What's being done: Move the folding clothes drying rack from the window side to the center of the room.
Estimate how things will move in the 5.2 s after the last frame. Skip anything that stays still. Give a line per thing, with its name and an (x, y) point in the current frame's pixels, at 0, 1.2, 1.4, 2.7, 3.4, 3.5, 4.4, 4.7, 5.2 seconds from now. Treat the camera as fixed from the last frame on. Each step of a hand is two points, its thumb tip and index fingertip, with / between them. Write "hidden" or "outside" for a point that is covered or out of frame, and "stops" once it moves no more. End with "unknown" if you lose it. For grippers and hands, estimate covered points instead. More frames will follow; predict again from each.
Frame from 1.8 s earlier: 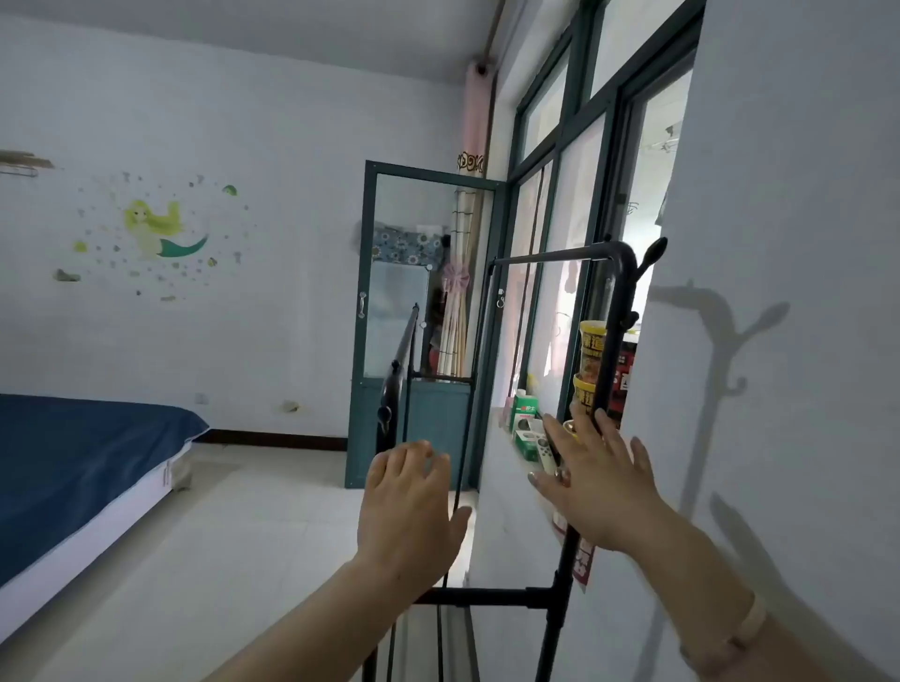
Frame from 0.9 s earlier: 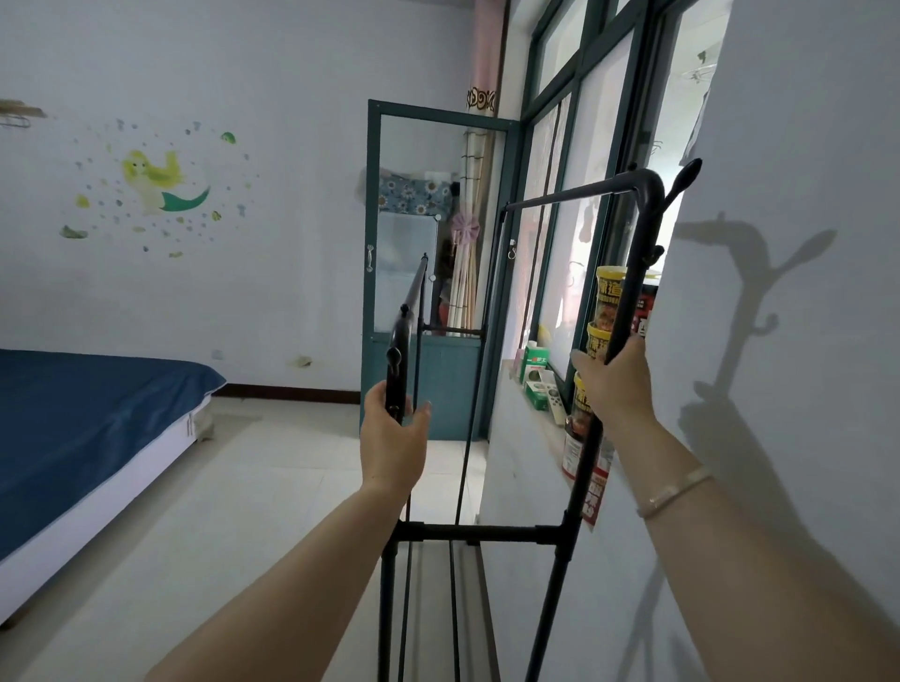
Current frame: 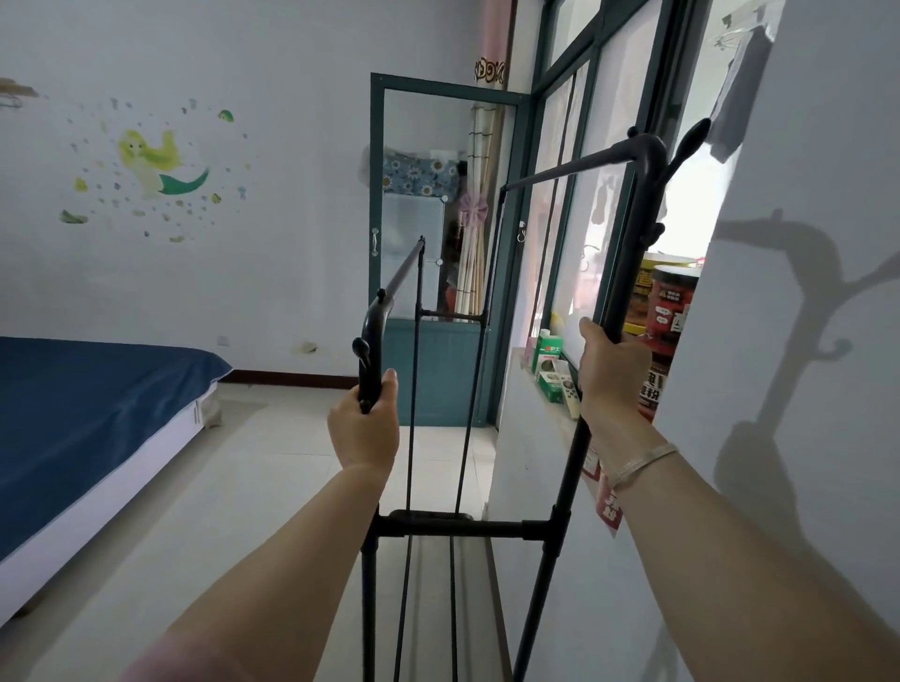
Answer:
black metal clothes drying rack: (475, 415) (421, 349) (418, 338) (353, 296) (358, 276) (359, 275) (333, 259) (335, 256) (348, 250)
left hand: (390, 372)/(393, 415) (353, 329)/(359, 353) (352, 324)/(359, 349) (306, 284)/(311, 303) (321, 267)/(324, 280) (322, 265)/(325, 278) (302, 251)/(306, 263) (306, 248)/(309, 258) (324, 245)/(327, 252)
right hand: (580, 320)/(581, 342) (490, 284)/(494, 301) (480, 278)/(480, 294) (402, 251)/(399, 263) (394, 240)/(393, 249) (393, 239)/(392, 247) (364, 229)/(363, 238) (362, 227)/(363, 235) (368, 224)/(370, 231)

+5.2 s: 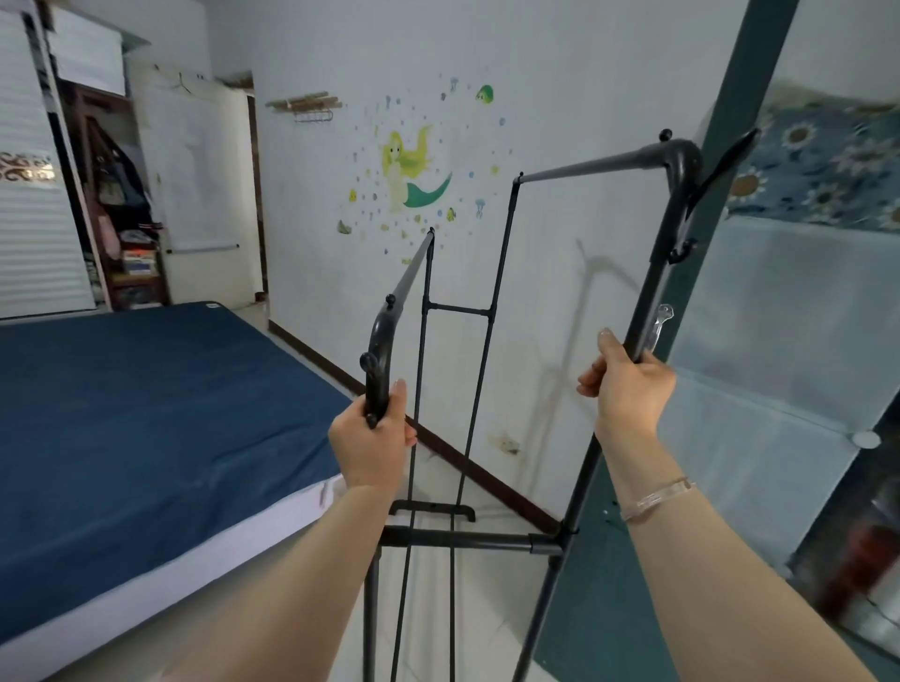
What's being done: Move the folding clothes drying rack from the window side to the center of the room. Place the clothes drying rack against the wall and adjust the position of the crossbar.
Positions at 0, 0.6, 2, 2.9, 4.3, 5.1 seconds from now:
black metal clothes drying rack: (482, 415) (478, 360) (476, 301) (437, 279) (461, 261) (472, 255)
left hand: (398, 383)/(403, 409) (412, 336)/(417, 356) (433, 293)/(439, 310) (403, 269)/(408, 284) (445, 256)/(447, 266) (467, 264)/(452, 256)
right hand: (602, 331)/(597, 358) (571, 293)/(566, 315) (526, 257)/(525, 273) (480, 242)/(480, 255) (490, 232)/(490, 242) (496, 226)/(506, 218)

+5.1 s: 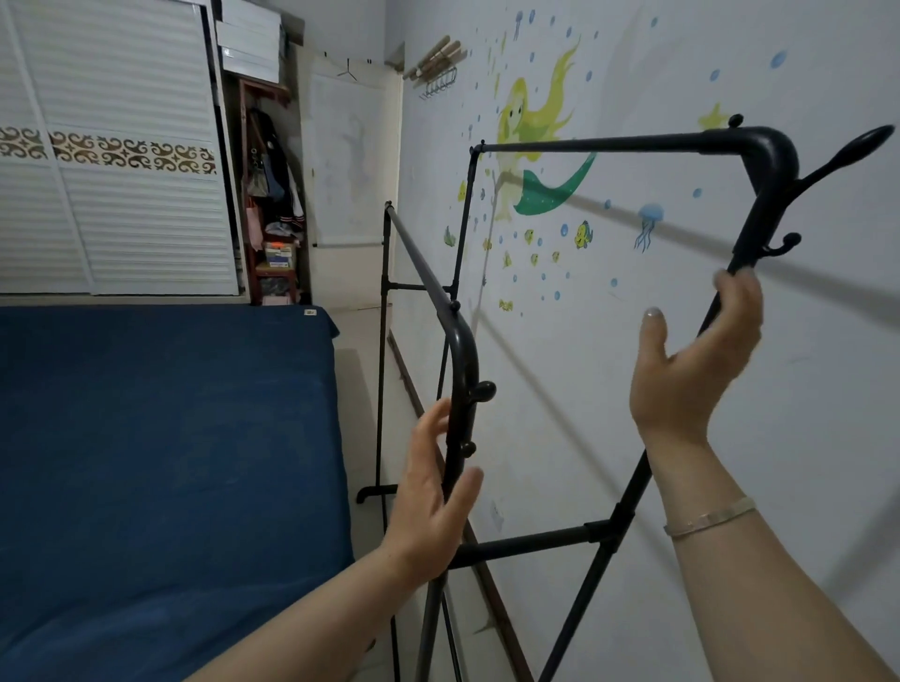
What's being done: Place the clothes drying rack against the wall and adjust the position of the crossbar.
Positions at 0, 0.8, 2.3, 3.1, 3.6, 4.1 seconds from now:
black metal clothes drying rack: (527, 408) (379, 324) (432, 300) (433, 267) (443, 266) (451, 268)
left hand: (479, 455)/(455, 397) (430, 293)/(465, 257) (508, 306)/(529, 262) (399, 212)/(385, 203) (418, 220)/(410, 211) (427, 221)/(425, 210)
right hand: (655, 311)/(708, 283) (389, 286)/(439, 215) (522, 323)/(519, 241) (392, 232)/(406, 208) (419, 237)/(423, 223) (421, 240)/(433, 214)

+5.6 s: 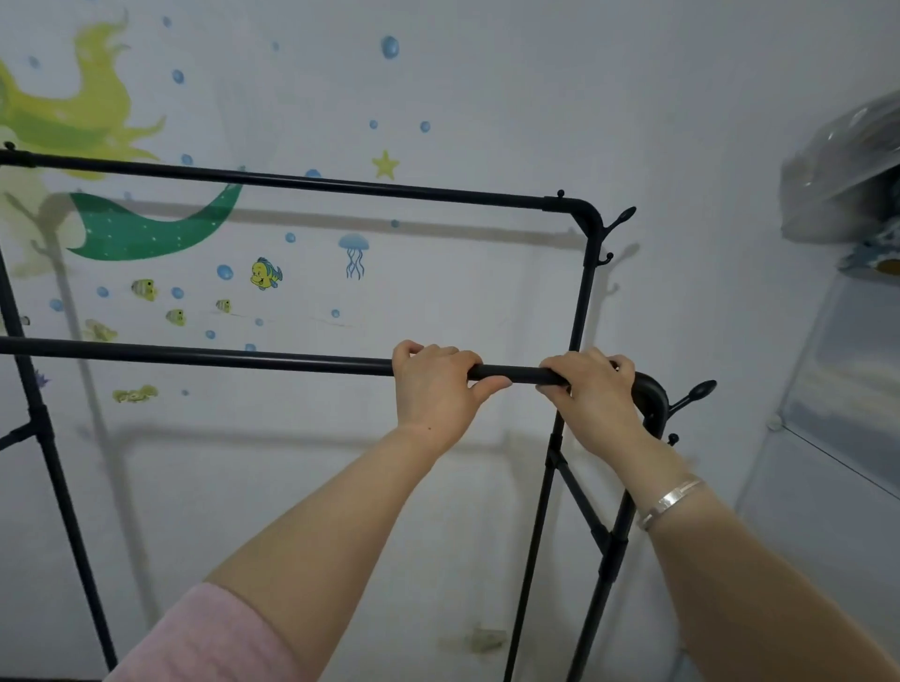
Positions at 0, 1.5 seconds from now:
black metal clothes drying rack: (337, 408) (284, 423)
left hand: (508, 366)/(478, 379) (248, 362)/(200, 318)
right hand: (544, 376)/(539, 385) (322, 366)/(353, 364)

